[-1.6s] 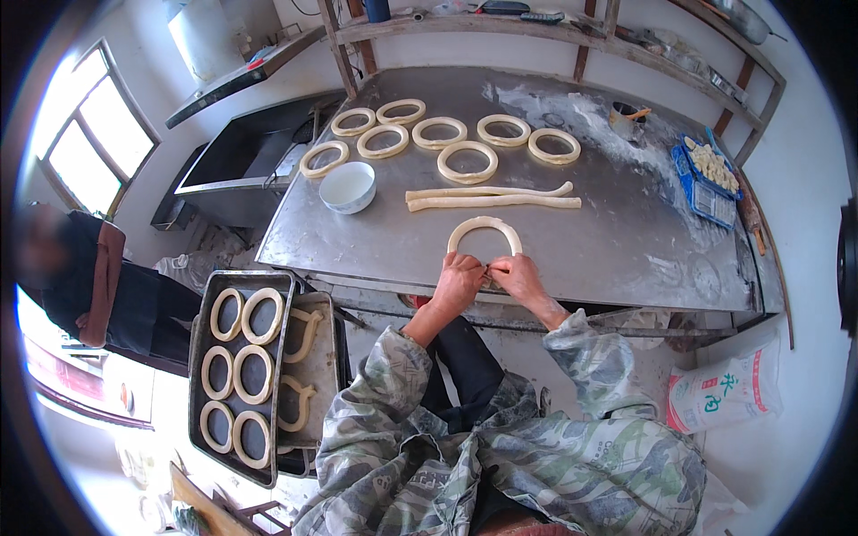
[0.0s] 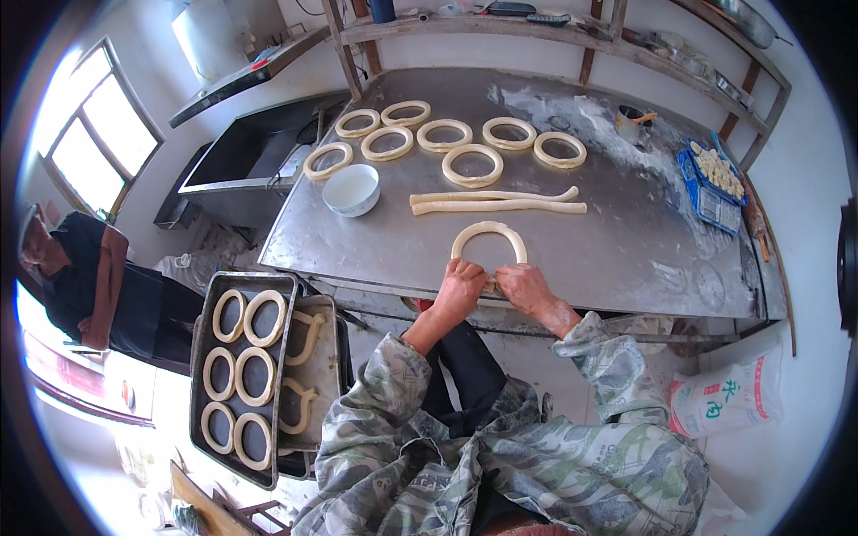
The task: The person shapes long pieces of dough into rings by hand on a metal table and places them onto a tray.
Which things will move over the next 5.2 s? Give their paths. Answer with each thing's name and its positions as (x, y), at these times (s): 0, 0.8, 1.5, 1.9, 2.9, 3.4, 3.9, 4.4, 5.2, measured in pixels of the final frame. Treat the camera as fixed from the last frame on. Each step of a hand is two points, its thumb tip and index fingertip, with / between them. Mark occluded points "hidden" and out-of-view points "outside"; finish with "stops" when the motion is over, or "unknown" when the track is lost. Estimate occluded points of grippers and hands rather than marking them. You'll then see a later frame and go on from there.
left hand: (482, 285)/(486, 277) (459, 254)/(449, 248) (450, 269)/(459, 259) (467, 239)/(466, 231) (481, 240)/(474, 235) (479, 242)/(476, 240) (483, 243)/(483, 236) stops
right hand: (500, 283)/(503, 284) (512, 243)/(521, 236) (534, 260)/(526, 248) (497, 234)/(496, 221) (489, 236)/(482, 229) (489, 236)/(482, 223) (492, 241)/(486, 219) (483, 252)/(482, 224) (493, 248)/(479, 226)

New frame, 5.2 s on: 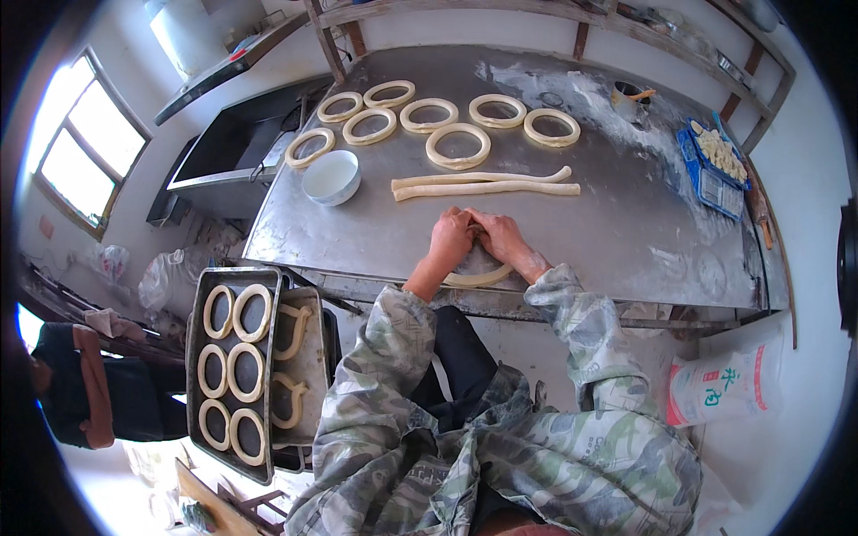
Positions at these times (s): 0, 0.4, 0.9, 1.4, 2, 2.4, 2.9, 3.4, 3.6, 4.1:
dough ring: (475, 252) (471, 253) (468, 252) (466, 255) (471, 255) (473, 255) (474, 255) (475, 194) (480, 230) (479, 238)
left hand: (473, 229)/(472, 222) (468, 233)/(465, 226) (465, 231)/(462, 229) (460, 229)/(459, 229) (467, 229)/(467, 225) (471, 227)/(471, 223) (461, 233)/(456, 228) (439, 218)/(434, 203) (456, 258)/(461, 241) (472, 268)/(475, 261)
right hand: (482, 232)/(466, 210) (484, 245)/(475, 220) (476, 252)/(473, 223) (469, 252)/(466, 224) (485, 237)/(482, 220) (487, 238)/(483, 216) (494, 236)/(494, 221) (509, 204)/(502, 184) (515, 257)/(509, 239) (491, 263)/(484, 257)

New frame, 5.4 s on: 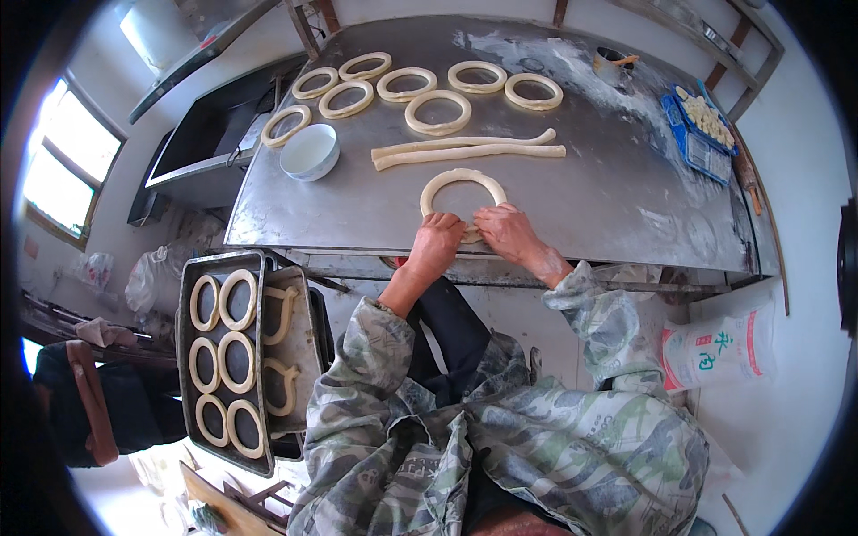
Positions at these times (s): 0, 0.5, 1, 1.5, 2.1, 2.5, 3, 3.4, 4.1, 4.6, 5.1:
dough ring: (464, 205) (462, 205) (461, 204) (460, 205) (574, 170) (595, 152) stops
long piece of dough: (469, 151) (469, 151) (469, 151) (469, 151) (469, 151) (473, 154) (473, 174) (470, 176) (472, 190) (476, 183) (476, 172)
left hand: (460, 237)/(463, 228) (448, 237)/(455, 227) (446, 233)/(449, 223) (423, 201)/(416, 198) (549, 147)/(556, 143) (496, 160)/(498, 150) (450, 182)/(452, 172) (410, 208)/(406, 202) (410, 209)/(403, 201) (418, 225)/(408, 215) (442, 251)/(453, 240)
right hand: (482, 233)/(475, 223) (477, 234)/(477, 230) (468, 234)/(467, 225) (480, 188)/(483, 186) (604, 159)/(595, 151) (613, 178)/(618, 164) (517, 176)/(514, 169) (530, 194)/(527, 190) (538, 206)/(538, 201) (538, 221)/(539, 214) (519, 231)/(511, 221)

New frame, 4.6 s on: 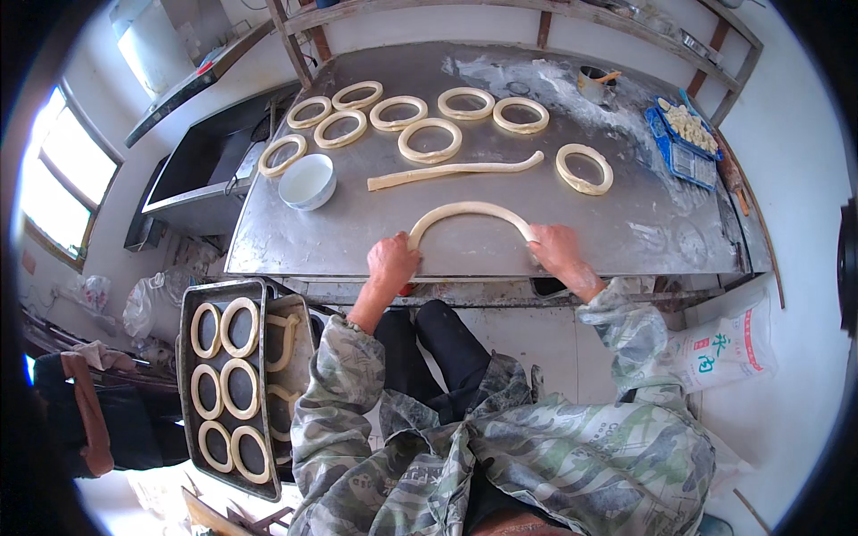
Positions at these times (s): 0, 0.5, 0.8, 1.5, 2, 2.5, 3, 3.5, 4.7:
long piece of dough: (471, 208) (470, 197) (467, 198) (469, 199) (466, 203) (320, 115) (295, 145) (321, 139) (469, 200)
left hand: (415, 251)/(405, 241) (440, 275)/(450, 264) (466, 262)/(469, 250) (450, 252)/(438, 240) (438, 232)/(436, 231) (307, 163)/(307, 155) (296, 181)/(291, 176) (307, 164)/(310, 163) (461, 260)/(463, 253)
right hand: (532, 242)/(532, 235) (514, 252)/(506, 243) (496, 257)/(493, 249) (499, 234)/(509, 225) (503, 214)/(496, 215) (356, 133)/(351, 128) (311, 155)/(306, 149) (343, 127)/(338, 129) (492, 260)/(492, 251)

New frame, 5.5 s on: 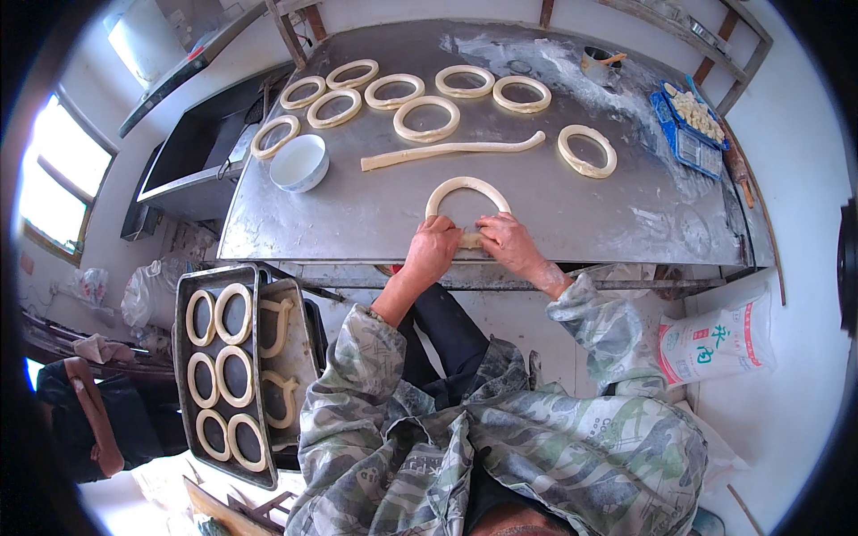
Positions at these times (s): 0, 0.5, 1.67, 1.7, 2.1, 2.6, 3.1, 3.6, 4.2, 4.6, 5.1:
left hand: (456, 242)/(461, 234) (459, 245)/(464, 229) (466, 239)/(466, 235) (466, 239)/(467, 234) (471, 242)/(471, 237) (480, 240)/(477, 239) (486, 241)/(480, 235) (485, 242)/(483, 236) (471, 242)/(468, 242) (458, 244)/(453, 248) (463, 246)/(460, 240)
right hand: (481, 243)/(481, 237) (480, 244)/(478, 237) (477, 239)/(469, 235) (477, 240)/(471, 235) (486, 241)/(483, 238) (489, 231)/(487, 223) (485, 230)/(483, 219) (493, 235)/(486, 219) (480, 239)/(480, 236) (469, 242)/(468, 239) (468, 243)/(466, 237)

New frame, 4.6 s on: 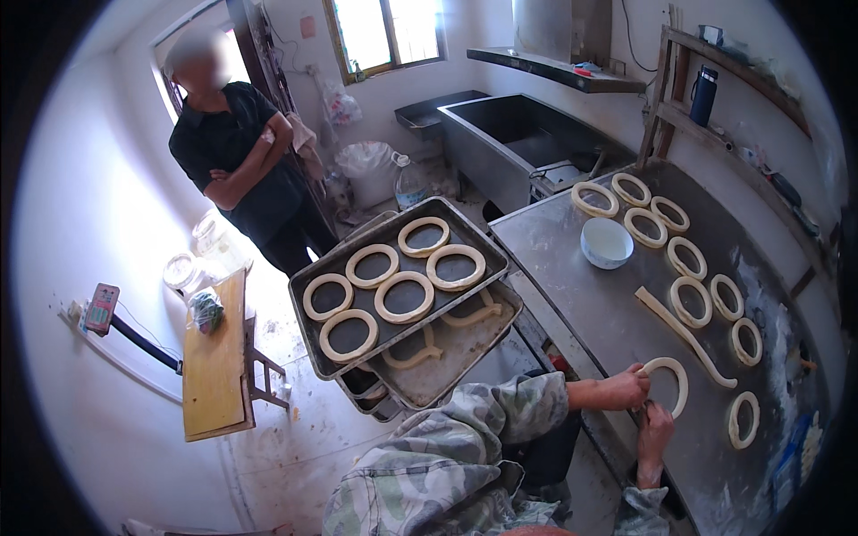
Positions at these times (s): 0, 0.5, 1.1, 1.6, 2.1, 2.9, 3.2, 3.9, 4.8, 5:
long piece of dough: (676, 367) (677, 370) (679, 374) (707, 349) (633, 412) (626, 411) (627, 412) (626, 414) (630, 408) (630, 405)
left hand: (635, 403)/(632, 402) (638, 406)/(640, 402) (644, 377)/(641, 363) (666, 348)/(673, 339) (652, 359)/(658, 354) (653, 368)/(655, 363) (656, 371)/(655, 365) (655, 371)/(654, 369) (661, 373)/(662, 371) (661, 377)/(663, 374)
right hand: (646, 408)/(646, 406) (644, 408)/(646, 403) (678, 401)/(689, 398) (713, 386)/(721, 372) (685, 386)/(692, 377) (666, 373)/(663, 371) (664, 375)/(661, 371) (664, 371)/(668, 359) stops

